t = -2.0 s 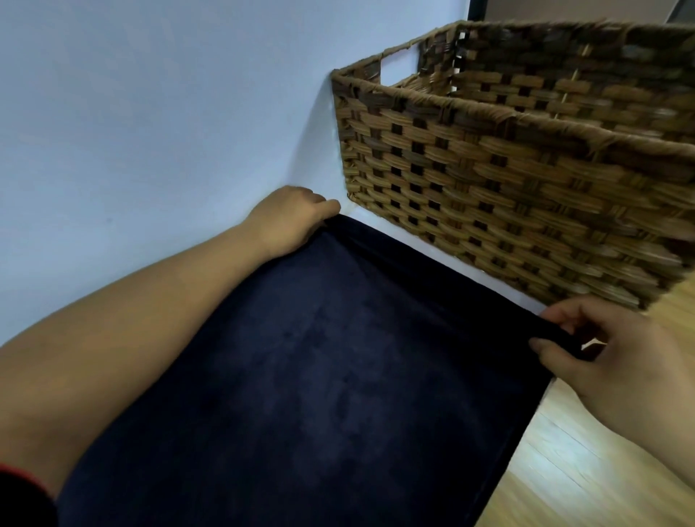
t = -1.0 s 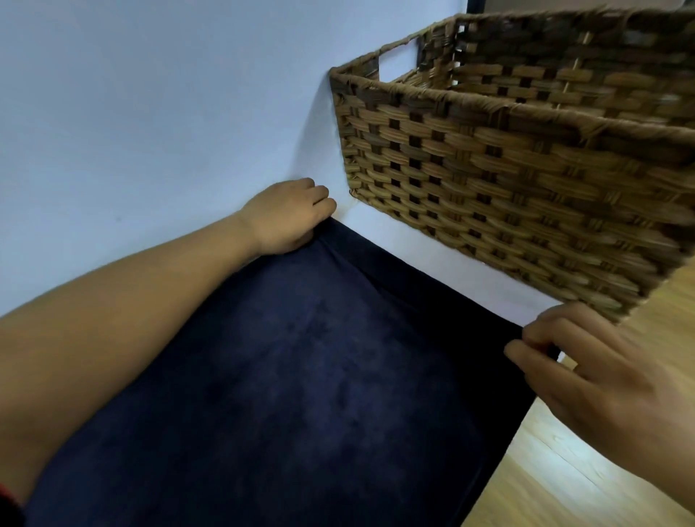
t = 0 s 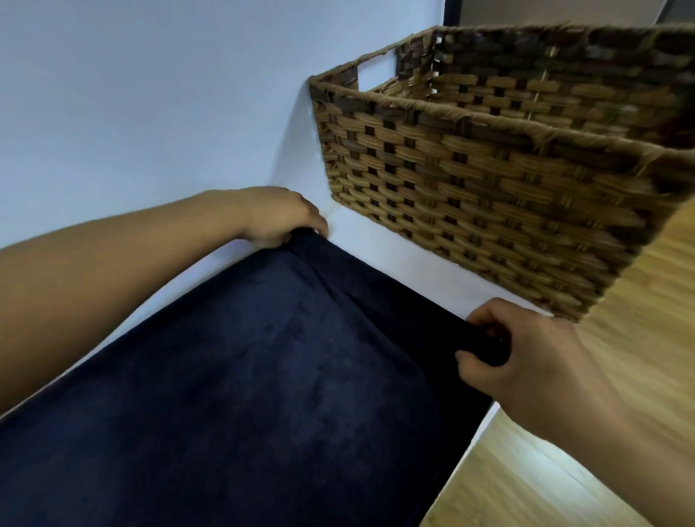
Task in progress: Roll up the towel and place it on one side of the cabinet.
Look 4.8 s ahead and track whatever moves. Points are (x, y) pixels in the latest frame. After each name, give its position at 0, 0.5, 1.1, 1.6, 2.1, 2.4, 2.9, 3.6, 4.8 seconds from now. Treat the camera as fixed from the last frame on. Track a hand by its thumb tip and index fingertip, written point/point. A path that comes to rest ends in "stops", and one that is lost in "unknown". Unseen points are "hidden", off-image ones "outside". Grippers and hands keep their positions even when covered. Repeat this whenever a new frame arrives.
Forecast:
dark navy towel with white logo: (255, 402) (267, 406) (252, 414) (250, 414) (224, 437) (206, 449) (217, 448) (279, 405) (235, 424)
left hand: (284, 235)/(325, 237) (281, 235)/(298, 226) (285, 240)/(314, 229) (287, 244)/(314, 228) (242, 278)/(257, 258) (271, 264)/(258, 261) (277, 270)/(317, 259) (291, 242)/(319, 223) (290, 272)/(329, 254)
right hand: (452, 352)/(462, 340) (484, 348)/(463, 332) (433, 364)/(426, 321) (443, 360)/(435, 312) (405, 418)/(390, 379) (383, 407)/(386, 401) (368, 358)/(375, 307) (430, 339)/(458, 304) (358, 334)/(381, 263)

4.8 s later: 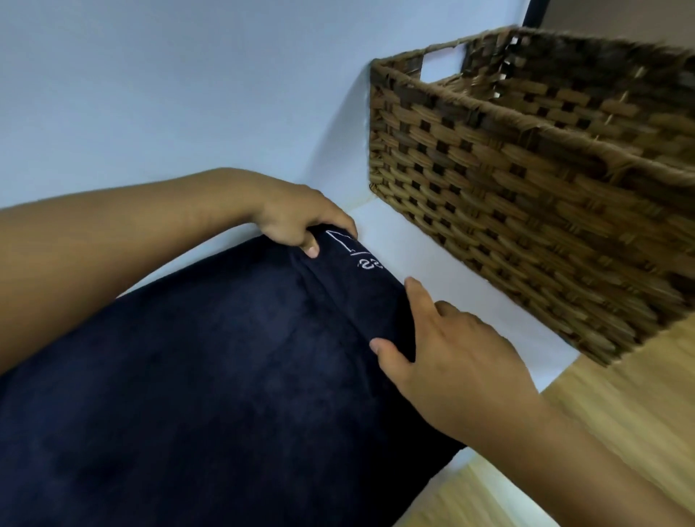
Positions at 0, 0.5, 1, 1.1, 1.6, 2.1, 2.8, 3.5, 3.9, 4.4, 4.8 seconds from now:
dark navy towel with white logo: (239, 391) (254, 394) (208, 419) (220, 409) (289, 370) (287, 372) (347, 347) (331, 356) (348, 341) (371, 305) (364, 335)
left hand: (316, 254)/(358, 244) (319, 244)/(354, 210) (285, 257)/(322, 222) (282, 260)/(321, 236) (330, 252)/(373, 230) (264, 291)/(282, 243) (347, 253)/(396, 220) (278, 297)/(290, 247) (288, 269)/(359, 230) (301, 266)/(330, 217) (289, 266)/(307, 214)
right hand: (376, 330)/(411, 263) (381, 333)/(429, 283) (351, 405)/(340, 332) (343, 379)/(337, 288) (407, 324)/(418, 247) (339, 445)/(359, 359) (413, 307)/(442, 239) (362, 393)/(385, 297) (377, 377)/(403, 262) (384, 399)/(400, 303) (377, 410)/(418, 282)

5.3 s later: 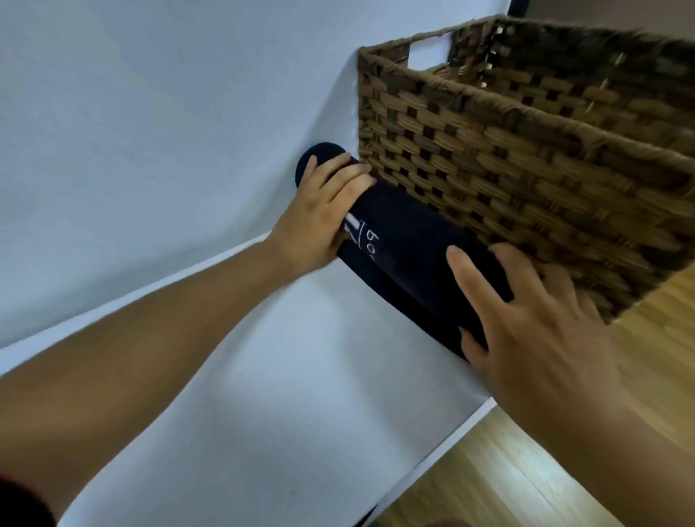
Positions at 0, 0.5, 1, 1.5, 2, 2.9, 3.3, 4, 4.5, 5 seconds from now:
dark navy towel with white logo: (413, 250) (430, 240) (432, 229) (429, 236) (410, 232) (418, 241) (417, 239) (454, 255) (473, 257) (526, 277)
left hand: (346, 225)/(368, 176) (357, 196)/(372, 170) (363, 220)/(405, 167) (374, 252)/(409, 187) (390, 160)/(385, 135) (419, 170)/(376, 138) (418, 167)/(375, 136) (442, 187)/(376, 162) (492, 208)/(413, 186) (555, 340)/(493, 287)
right hand: (475, 334)/(471, 254) (497, 314)/(477, 250) (493, 308)/(476, 245) (470, 321)/(472, 246) (421, 271)/(412, 192) (416, 274)/(424, 185) (420, 275)/(428, 186) (481, 310)/(475, 241) (630, 408)/(607, 327) (550, 518)/(529, 454)

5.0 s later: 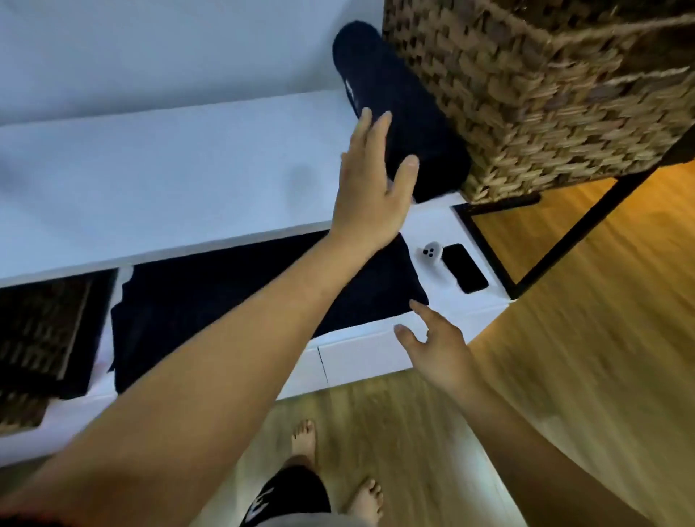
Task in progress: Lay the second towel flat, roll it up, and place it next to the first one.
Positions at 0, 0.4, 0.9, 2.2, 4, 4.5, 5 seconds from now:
dark navy towel with white logo: (244, 293) (244, 293) (252, 291) (246, 302) (150, 377) (113, 247) (158, 259)
left hand: (407, 160)/(384, 120) (283, 439)/(283, 437) (184, 357)/(186, 358) (167, 367)/(165, 373) outside outside outside
right hand: (398, 324)/(411, 298) (361, 361)/(365, 348) (358, 318)/(357, 319) (376, 312)/(379, 314) (416, 239)/(401, 216) (360, 76)/(342, 49) (268, 187)/(276, 160)

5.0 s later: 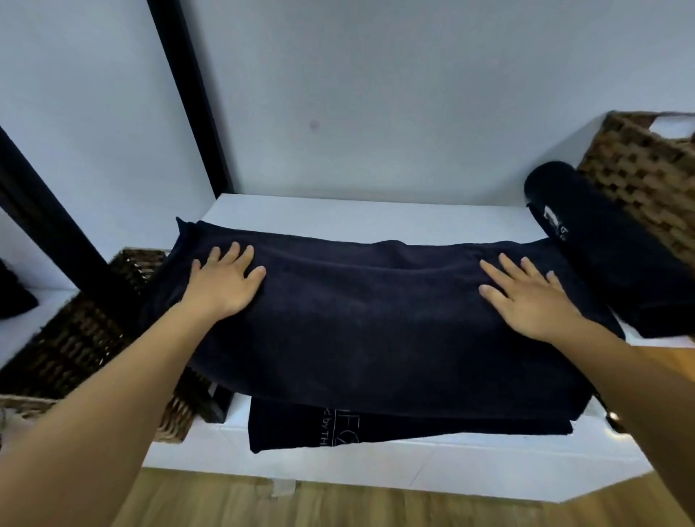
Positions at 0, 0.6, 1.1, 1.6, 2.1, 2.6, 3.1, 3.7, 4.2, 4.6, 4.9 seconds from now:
dark navy towel with white logo: (380, 326) (363, 289) (354, 279) (332, 273) (360, 273) (394, 268) (393, 274) (369, 284) (372, 284) (364, 275) (381, 280)
left hand: (259, 265)/(248, 245) (265, 222)/(253, 207) (268, 214)/(254, 199) (277, 213)/(255, 194) (368, 223)/(353, 204) (374, 220)/(361, 203) (415, 226)/(410, 210) (402, 236)/(388, 217) (300, 241)/(271, 225) (281, 225)/(256, 212) (454, 234)/(452, 219)
right hand: (483, 286)/(483, 262) (451, 237)/(453, 220) (440, 205)/(449, 220) (358, 213)/(364, 201) (456, 254)/(467, 236) (468, 252)/(474, 231) (458, 287)/(461, 251) (473, 257)/(490, 244) (471, 226)/(480, 211) (465, 223)/(481, 202) (555, 300)/(572, 290)

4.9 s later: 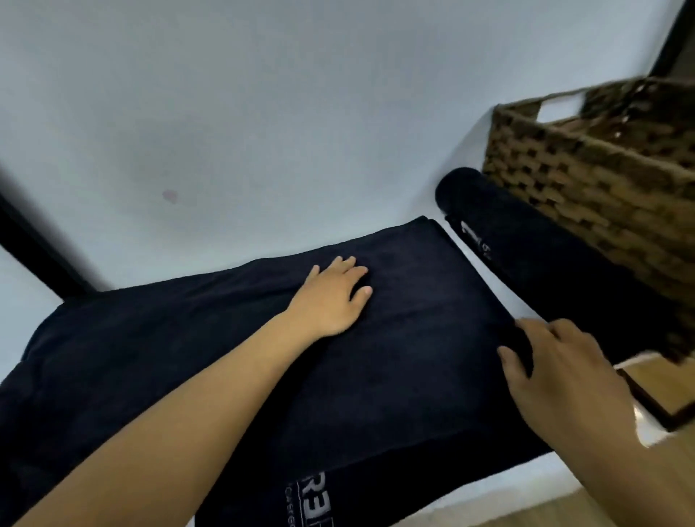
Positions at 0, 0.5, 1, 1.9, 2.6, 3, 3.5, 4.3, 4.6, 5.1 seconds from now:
dark navy towel with white logo: (299, 369) (399, 352) (401, 349) (386, 347) (362, 343) (346, 338) (361, 330) (346, 340) (351, 341) (358, 346)
left hand: (375, 283)/(371, 261) (444, 249)/(441, 230) (441, 233)/(437, 239) (422, 225)/(423, 224) (409, 224)/(418, 225) (410, 227)/(432, 232) (413, 220)/(422, 215) (401, 221)/(399, 224) (404, 225)/(431, 232) (391, 220)/(400, 221)
right hand: (504, 352)/(520, 329) (558, 376)/(570, 410) (538, 381)/(531, 376) (546, 396)/(525, 380) (513, 390)/(502, 393) (490, 406)/(520, 391) (533, 379)/(543, 372) (518, 375)/(504, 381) (512, 370)/(544, 350) (517, 376)/(505, 361)

